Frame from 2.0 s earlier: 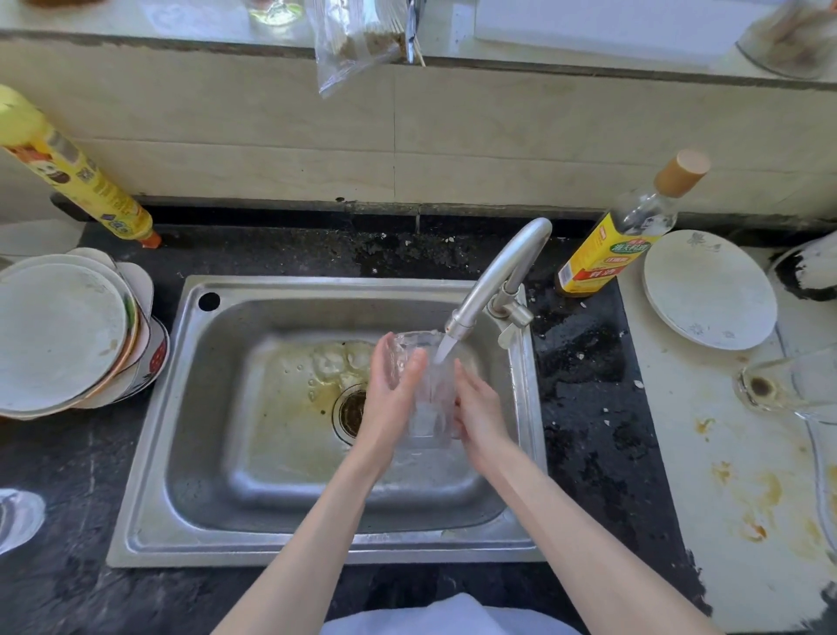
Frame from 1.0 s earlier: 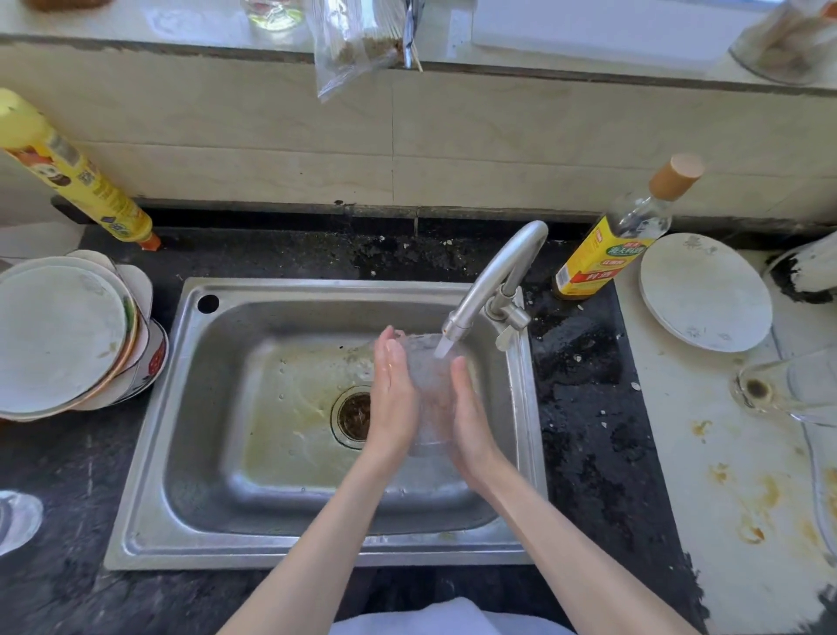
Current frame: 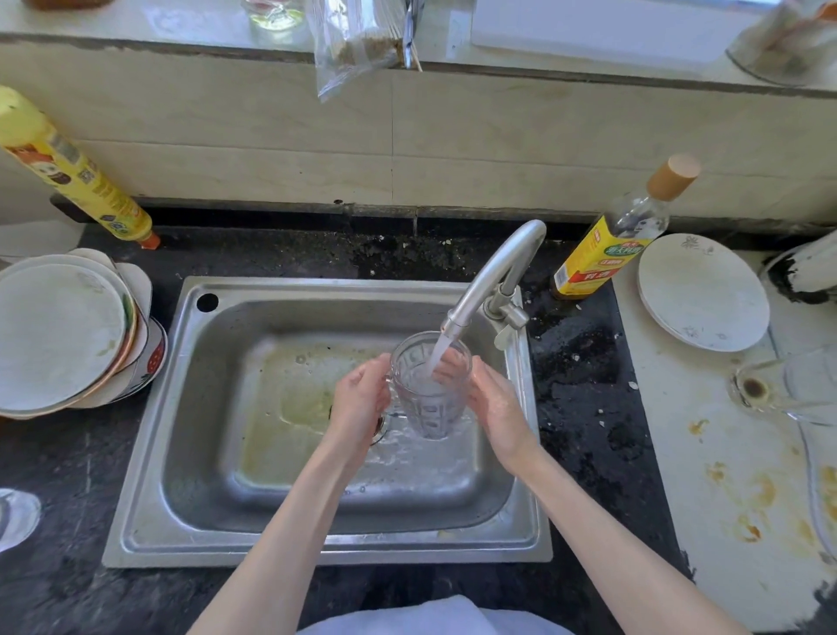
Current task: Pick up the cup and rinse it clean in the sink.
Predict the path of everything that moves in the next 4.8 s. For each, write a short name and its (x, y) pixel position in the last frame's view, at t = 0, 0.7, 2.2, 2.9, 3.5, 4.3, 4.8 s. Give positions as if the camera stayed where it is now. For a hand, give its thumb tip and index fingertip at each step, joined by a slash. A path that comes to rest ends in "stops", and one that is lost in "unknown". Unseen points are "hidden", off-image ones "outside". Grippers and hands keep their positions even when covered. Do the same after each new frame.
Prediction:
patterned glass mug: (432, 384) (445, 379) (440, 358) (423, 360) (437, 383) (450, 361) (467, 363)
left hand: (391, 348)/(390, 381) (397, 355)/(402, 348) (460, 376)/(461, 372) (446, 384)/(454, 378) (453, 380)/(459, 365) (445, 391)/(439, 395) (424, 386)/(417, 352)
right hand: (467, 351)/(436, 348) (462, 353)/(433, 355) (469, 360)/(435, 361) (465, 356)/(439, 357) (468, 367)/(454, 345) (460, 352)/(436, 355) (463, 351)/(444, 361)

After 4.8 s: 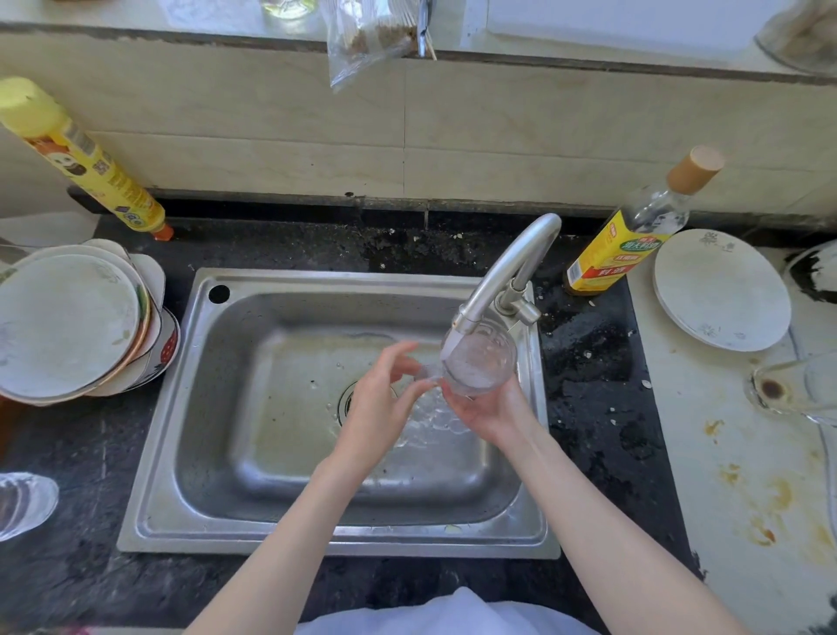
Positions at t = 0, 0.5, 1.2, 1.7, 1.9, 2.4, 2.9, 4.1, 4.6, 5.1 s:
patterned glass mug: (477, 359) (464, 362) (475, 362) (457, 355) (456, 354) (451, 365) (458, 357) (447, 413) (451, 406) (426, 409)
metal faucet handle: (517, 331) (517, 331) (517, 331) (517, 331) (517, 331) (517, 331) (537, 307) stops
left hand: (434, 381)/(428, 347) (422, 392)/(426, 395) (458, 380)/(475, 380) (432, 357)/(424, 389) (424, 362)/(410, 391) (423, 375)/(401, 401) (425, 363)/(400, 388) (439, 424)/(388, 366) (452, 453)/(434, 363) (450, 484)/(416, 389)
right hand: (473, 347)/(454, 356) (459, 350)/(440, 362) (495, 339)/(444, 352) (471, 347)/(434, 351) (495, 347)/(480, 347) (512, 339)/(498, 337) (571, 287)/(531, 309) (475, 408)/(466, 389) (441, 417)/(451, 355) (469, 418)/(462, 407)

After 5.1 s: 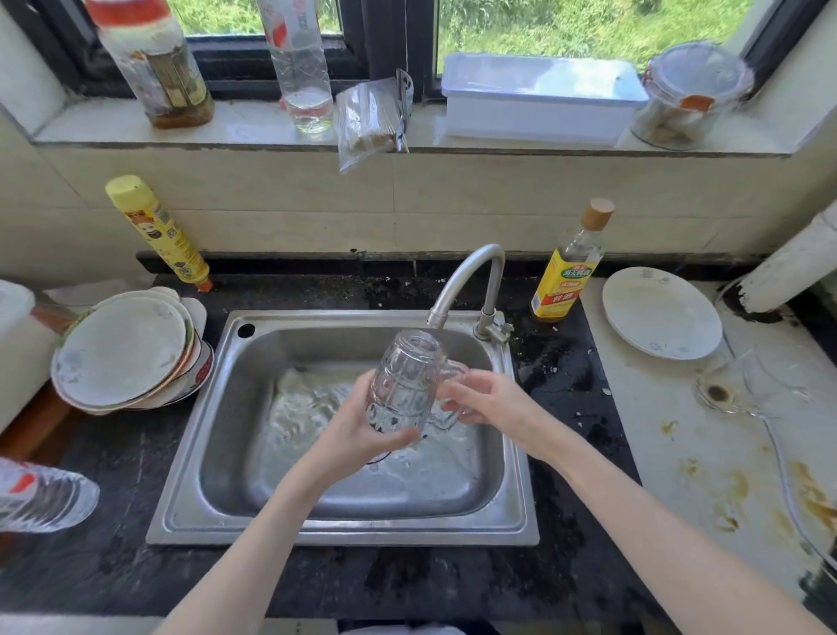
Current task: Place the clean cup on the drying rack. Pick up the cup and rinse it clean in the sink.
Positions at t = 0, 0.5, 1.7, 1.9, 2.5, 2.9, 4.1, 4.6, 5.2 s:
patterned glass mug: (407, 382) (482, 489) hidden hidden hidden hidden hidden hidden hidden
left hand: (425, 437)/(400, 371) (481, 524)/(478, 441) unknown
right hand: (438, 384)/(435, 384) (521, 467)/(504, 455) unknown

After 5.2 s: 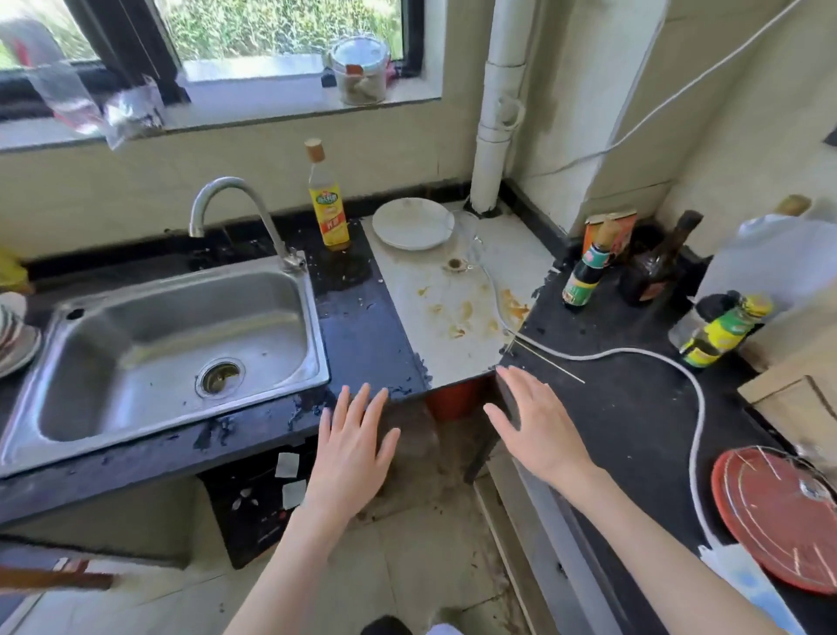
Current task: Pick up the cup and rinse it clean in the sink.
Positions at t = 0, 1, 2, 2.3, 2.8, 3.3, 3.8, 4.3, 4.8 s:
smooth clear glass mug: (459, 251) (459, 242) (253, 303) (203, 306) (222, 313) (229, 316) (223, 313) (225, 320) (226, 321)
metal faucet handle: (297, 257) (297, 257) (297, 257) (297, 257) (297, 254) (299, 276) (289, 272) stops
left hand: (394, 421)/(382, 379) (368, 291)/(351, 286) (240, 325)/(211, 295) (219, 320)/(196, 293) (230, 318)/(210, 297) (236, 320)/(217, 300) (231, 317)/(211, 300) (235, 323)/(213, 304) (236, 315)/(217, 307)
right hand: (487, 400)/(497, 361) (469, 246)/(480, 249) (261, 294)/(266, 307) (215, 297)/(209, 301) (271, 248)/(284, 239) (278, 292)/(285, 271) (269, 288)/(280, 274) (238, 303)/(235, 300) (245, 307)/(246, 304)

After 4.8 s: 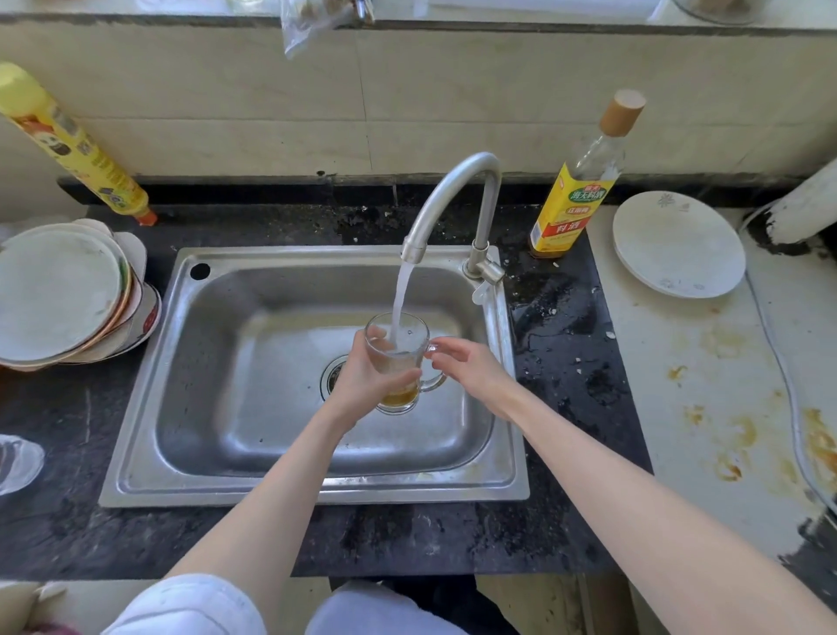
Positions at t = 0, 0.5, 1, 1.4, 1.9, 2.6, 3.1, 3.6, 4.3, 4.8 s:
smooth clear glass mug: (396, 360) (410, 410) (404, 405) (396, 364) (396, 332) (398, 340) (403, 342) (401, 334) (407, 369) (406, 337)
left hand: (423, 374)/(388, 337) (420, 365)/(422, 398) (411, 362)/(405, 391) (417, 356)/(392, 333) (412, 353)/(388, 308) (407, 324)/(395, 307) (421, 340)/(402, 306) (417, 347)/(398, 303) (377, 324)/(420, 347) (380, 308)/(392, 317)
right hand: (432, 356)/(426, 340) (428, 365)/(430, 375) (419, 360)/(423, 376) (413, 333)/(409, 324) (416, 328)/(409, 309) (421, 299)/(414, 303) (428, 316)/(420, 315) (430, 316)/(422, 308) (423, 328)/(429, 346) (428, 291)/(417, 301)

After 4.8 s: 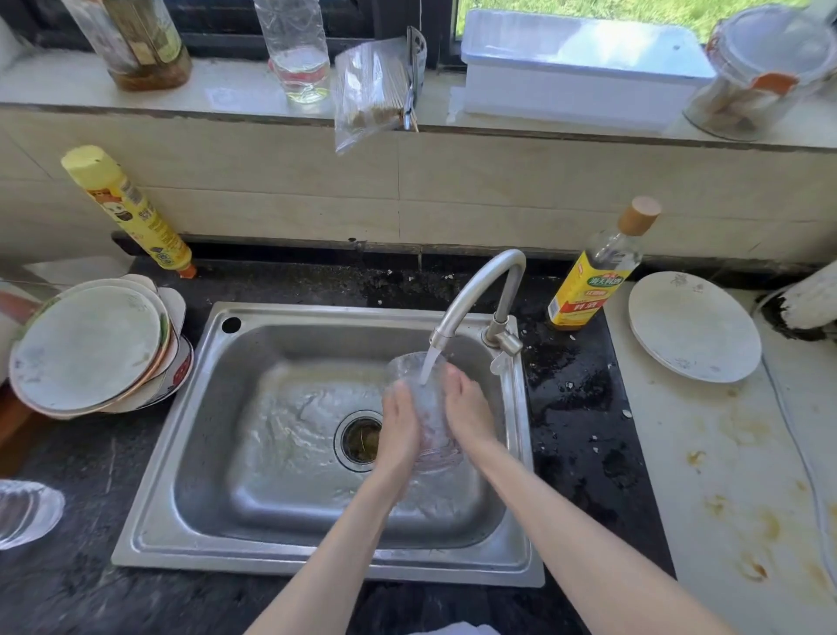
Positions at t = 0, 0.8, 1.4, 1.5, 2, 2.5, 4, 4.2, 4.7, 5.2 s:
smooth clear glass mug: (426, 408) (436, 388) (446, 385) (445, 392) (449, 405) (452, 402) (430, 409) (424, 408) (426, 407) (429, 399)
metal faucet handle: (501, 363) (501, 363) (501, 363) (501, 363) (501, 363) (501, 363) (501, 363) (501, 363) (501, 361) (514, 334)
left hand: (403, 380)/(413, 386) (426, 374)/(426, 353) (451, 380)/(425, 350) (435, 360)/(425, 340) (410, 361)/(424, 365) (413, 363)/(435, 378) (402, 407)/(410, 425) (397, 407)/(401, 424) (398, 406)/(407, 429) (404, 399)/(407, 417)
right hand: (451, 367)/(438, 372) (451, 353)/(429, 357) (450, 355)/(434, 354) (448, 358)/(428, 355) (441, 367)/(440, 376) (455, 358)/(436, 371) (450, 431)/(435, 399) (487, 394)/(482, 389) (492, 377)/(479, 374) (528, 336)/(511, 334)

